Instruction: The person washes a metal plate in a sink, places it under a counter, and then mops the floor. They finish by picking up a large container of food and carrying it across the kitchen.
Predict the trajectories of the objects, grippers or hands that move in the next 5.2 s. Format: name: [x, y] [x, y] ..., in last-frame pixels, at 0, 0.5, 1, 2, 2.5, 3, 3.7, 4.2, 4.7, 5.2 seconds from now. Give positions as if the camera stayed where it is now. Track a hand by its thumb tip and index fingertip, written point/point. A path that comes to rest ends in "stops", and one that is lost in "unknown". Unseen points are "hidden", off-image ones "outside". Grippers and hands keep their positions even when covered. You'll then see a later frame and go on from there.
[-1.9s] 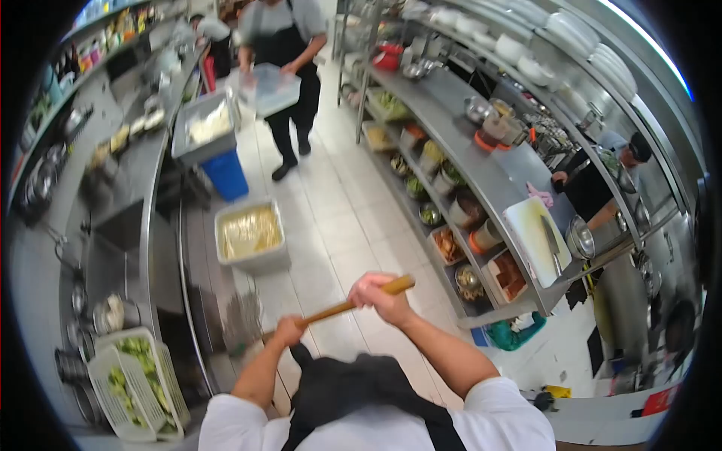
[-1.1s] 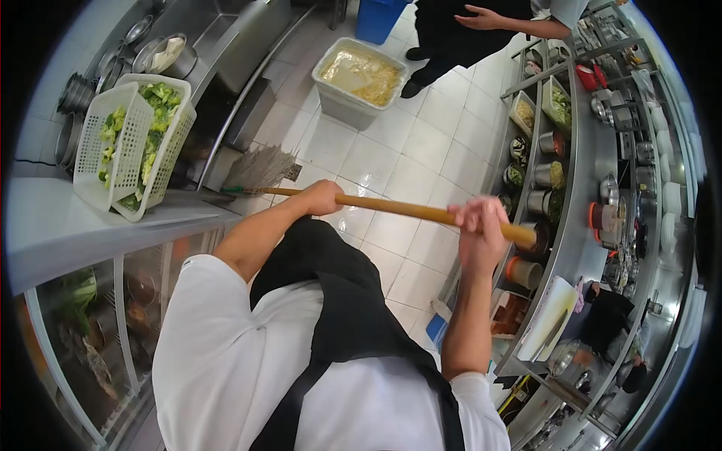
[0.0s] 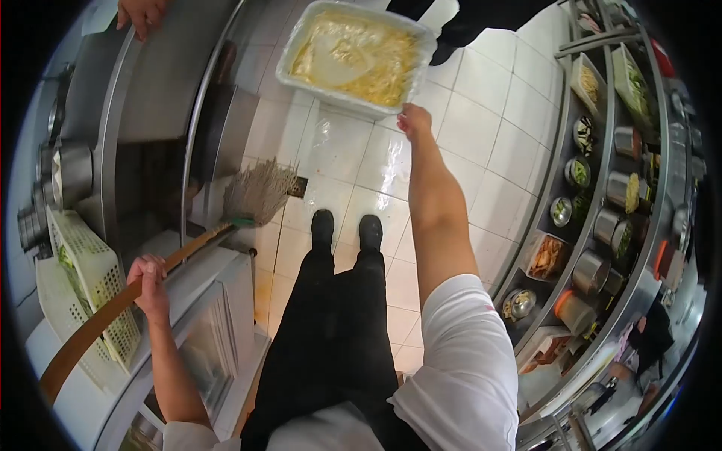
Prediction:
wooden-handled string mop: [161, 268] [166, 278] [157, 283] [138, 263] [216, 303] [225, 421] [277, 378] [241, 329] [247, 365] [248, 415]
large gray bin of yellow food slop: [354, 58] [353, 68] [358, 108] [362, 148] stops
left hand: [150, 265]/[152, 278] [153, 277]/[155, 292] [145, 277]/[148, 292] [143, 244]/[146, 260] [235, 305]/[232, 300] [289, 364]/[281, 359] [315, 339]/[310, 331] [257, 282]/[255, 281] [280, 315]/[275, 312] [298, 352]/[289, 349]
right hand: [403, 103]/[402, 106] [388, 121]/[388, 124] [377, 176]/[376, 177] [380, 218]/[382, 218] outside unknown

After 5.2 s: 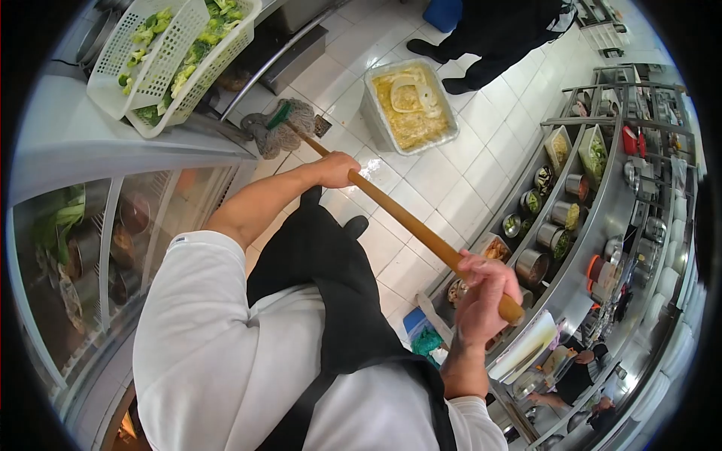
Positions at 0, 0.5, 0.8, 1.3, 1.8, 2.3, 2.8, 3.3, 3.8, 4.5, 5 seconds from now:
wooden-handled string mop: [342, 168] [366, 146] [388, 157] [329, 133] [358, 164] [380, 95] [333, 90] [334, 66] [331, 97] [465, 300] [449, 297]
left hand: [352, 180]/[346, 175] [404, 162]/[396, 152] [422, 173]/[415, 161] [352, 144]/[347, 139] [384, 174]/[371, 163] [439, 128]/[424, 114] [392, 105]/[374, 105] [369, 81]/[362, 76] [384, 111]/[378, 105] [491, 298]/[477, 286] [455, 301]/[450, 293]
right hand: [498, 276]/[477, 271] [634, 413]/[624, 375] unknown

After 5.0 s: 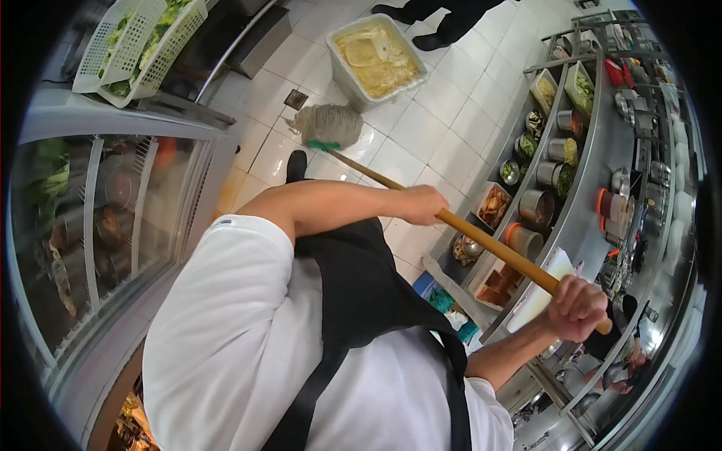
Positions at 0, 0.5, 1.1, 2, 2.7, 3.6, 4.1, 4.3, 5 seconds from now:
wooden-handled string mop: [424, 203] [347, 133] [299, 130] [379, 191] [424, 195] [375, 260] [334, 251] [358, 206] [436, 439]
left hand: [442, 223]/[434, 215] [371, 143]/[355, 144] [327, 125]/[311, 131] [408, 168]/[390, 174] [455, 194]/[439, 193] [394, 283]/[386, 268] [344, 247]/[334, 239] [376, 229]/[360, 220] [469, 445]/[462, 445]
right hand: [605, 315]/[581, 314] [519, 193]/[509, 207] [426, 162]/[428, 169] [587, 270]/[574, 250] [619, 324]/[597, 316] [537, 413]/[519, 405] [483, 381]/[483, 347] [457, 369]/[456, 348] [390, 367]/[386, 359]

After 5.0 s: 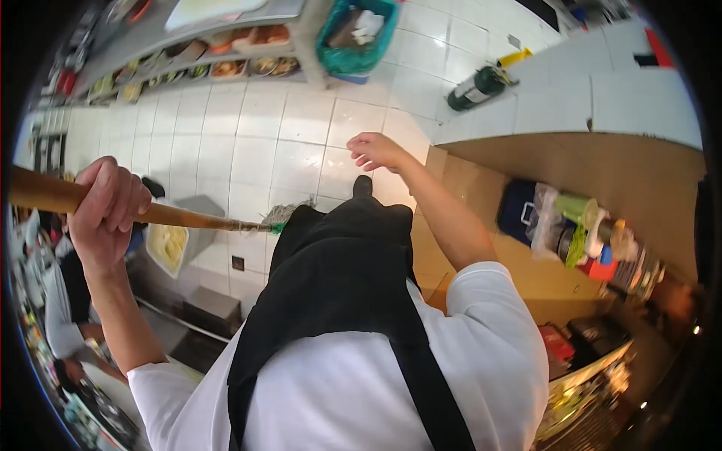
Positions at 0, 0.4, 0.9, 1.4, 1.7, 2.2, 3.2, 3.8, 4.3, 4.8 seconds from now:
wooden-handled string mop: [158, 214] outside hidden hidden hidden hidden hidden hidden hidden hidden
right hand: [349, 144]/[350, 148] [413, 89]/[410, 95] [461, 140]/[461, 138] [458, 162]/[450, 170] [461, 120]/[456, 126] [460, 61]/[454, 63] [641, 51]/[642, 53] unknown

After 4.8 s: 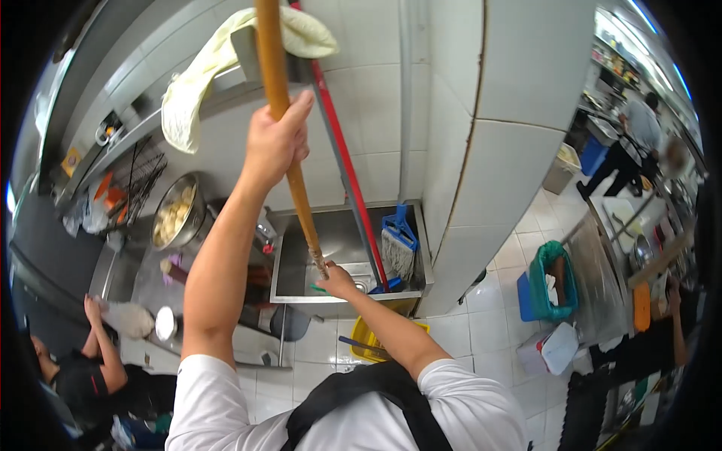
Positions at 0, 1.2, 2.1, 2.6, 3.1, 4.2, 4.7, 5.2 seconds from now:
wooden-handled string mop: [289, 163] [360, 205] hidden hidden hidden hidden hidden hidden
left hand: [307, 96]/[294, 120] [373, 218]/[354, 219] [529, 276]/[519, 275] [515, 223]/[509, 226] [542, 162]/[536, 163] [512, 110]/[509, 110] [538, 115]/[537, 113] [548, 98]/[546, 95]
right hand: [318, 284]/[325, 267] [465, 430]/[464, 439] [553, 310]/[551, 315] [564, 256]/[563, 260] [569, 206]/[567, 210] [564, 195]/[562, 197] [571, 160]/[569, 162] [569, 163]/[567, 168]

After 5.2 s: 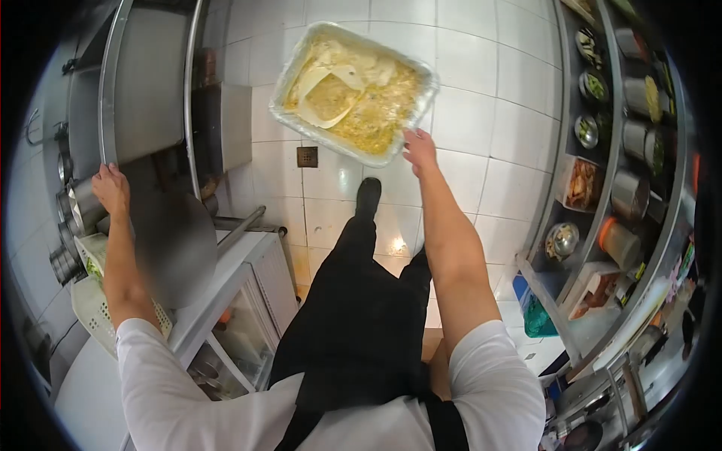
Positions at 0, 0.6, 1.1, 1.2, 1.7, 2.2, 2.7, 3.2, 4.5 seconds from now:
large gray bin of yellow food slop: [354, 94] [354, 92] [371, 119] [380, 132] [434, 204] [451, 256] [455, 257] [465, 272] [495, 280]
left hand: [114, 161]/[105, 162] [110, 160]/[102, 160] [108, 167]/[102, 166] [109, 171]/[104, 167] [341, 190]/[335, 178] [440, 253]/[436, 251] [449, 264]/[445, 263] [446, 266]/[441, 268] [468, 270]/[465, 266]
right hand: [406, 130]/[411, 132] [403, 126]/[403, 120] [412, 175]/[414, 168] [423, 189]/[424, 182] [468, 264]/[468, 256] [469, 317]/[469, 312] [459, 340]/[462, 340] [432, 311]/[440, 319] [456, 321]/[460, 328]

